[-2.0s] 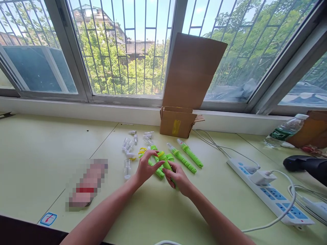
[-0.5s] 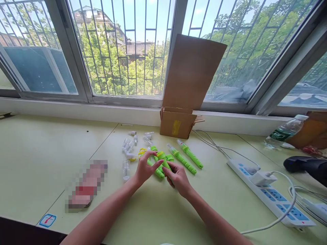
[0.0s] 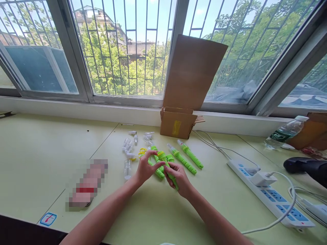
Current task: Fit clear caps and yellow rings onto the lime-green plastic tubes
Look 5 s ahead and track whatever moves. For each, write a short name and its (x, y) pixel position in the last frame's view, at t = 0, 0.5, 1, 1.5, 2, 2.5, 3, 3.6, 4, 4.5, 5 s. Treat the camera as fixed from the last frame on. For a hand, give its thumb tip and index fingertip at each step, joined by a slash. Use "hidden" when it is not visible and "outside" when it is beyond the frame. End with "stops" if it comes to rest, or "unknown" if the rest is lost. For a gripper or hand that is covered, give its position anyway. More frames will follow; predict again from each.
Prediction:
right hand: (164, 166)/(166, 173) (163, 165)/(161, 162) (164, 164)/(161, 168) (165, 164)/(165, 170) (165, 165)/(163, 166) (165, 167)/(162, 164) (164, 166)/(162, 168) (165, 165)/(166, 173) (163, 168)/(162, 164) (163, 166)/(162, 168) (164, 166)/(166, 172)

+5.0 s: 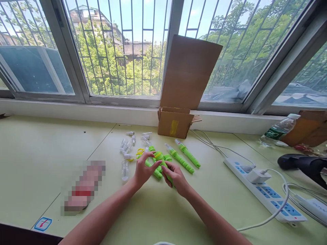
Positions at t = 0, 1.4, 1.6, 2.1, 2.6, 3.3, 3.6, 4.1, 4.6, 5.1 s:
right hand: (162, 166)/(163, 172) (162, 166)/(163, 173) (162, 166)/(162, 172) (163, 165)/(163, 173) (162, 168)/(160, 161) (160, 167)/(163, 172) (161, 167)/(163, 172) (161, 166)/(160, 165) (161, 166)/(163, 172) (161, 165)/(163, 172)

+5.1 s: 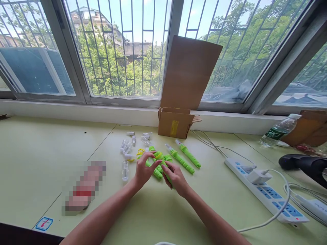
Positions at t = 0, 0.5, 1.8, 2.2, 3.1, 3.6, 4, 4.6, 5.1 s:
right hand: (162, 165)/(163, 172) (160, 166)/(159, 165) (161, 165)/(159, 165) (163, 165)/(164, 172) (160, 168)/(160, 169) (161, 167)/(164, 173) (160, 169)/(162, 173) (158, 169)/(162, 173) (160, 168)/(164, 175)

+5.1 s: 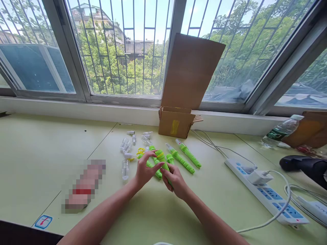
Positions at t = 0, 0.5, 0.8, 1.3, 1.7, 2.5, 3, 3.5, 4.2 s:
right hand: (160, 168)/(164, 175) (161, 166)/(161, 165) (160, 166)/(163, 172) (162, 166)/(164, 172) (160, 165)/(161, 171) (162, 164)/(166, 175) (161, 164)/(161, 165) (163, 164)/(165, 173) (160, 166)/(161, 170)

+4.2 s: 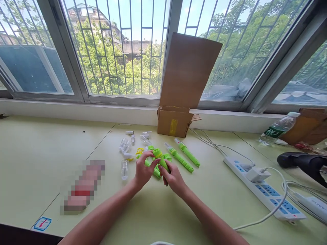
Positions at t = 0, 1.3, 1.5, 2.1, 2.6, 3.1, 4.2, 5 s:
left hand: (158, 160)/(155, 158) (162, 164)/(157, 159) (161, 163)/(156, 159) (161, 164)/(157, 159) (158, 159)/(155, 157) (161, 162)/(156, 158) (153, 153)/(153, 153) (153, 153)/(153, 153)
right hand: (159, 166)/(160, 169) (159, 167)/(162, 171) (159, 166)/(160, 164) (160, 168)/(165, 173) (159, 166)/(161, 166) (163, 164)/(163, 171) (165, 162)/(159, 165) (165, 162)/(160, 166)

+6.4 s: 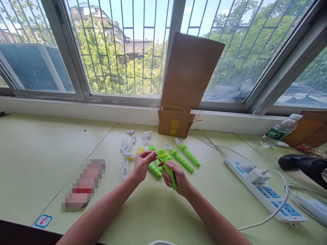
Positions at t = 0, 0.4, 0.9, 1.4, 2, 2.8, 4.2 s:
left hand: (156, 153)/(154, 154) (154, 151)/(152, 154) (156, 157)/(156, 160) (153, 157)/(146, 152) (146, 154)/(143, 154) (148, 153)/(142, 153) (144, 149)/(147, 147)
right hand: (166, 162)/(161, 167) (167, 162)/(161, 166) (167, 161)/(162, 164) (166, 162)/(161, 165) (166, 162)/(161, 166) (165, 163)/(160, 166) (164, 165)/(162, 159)

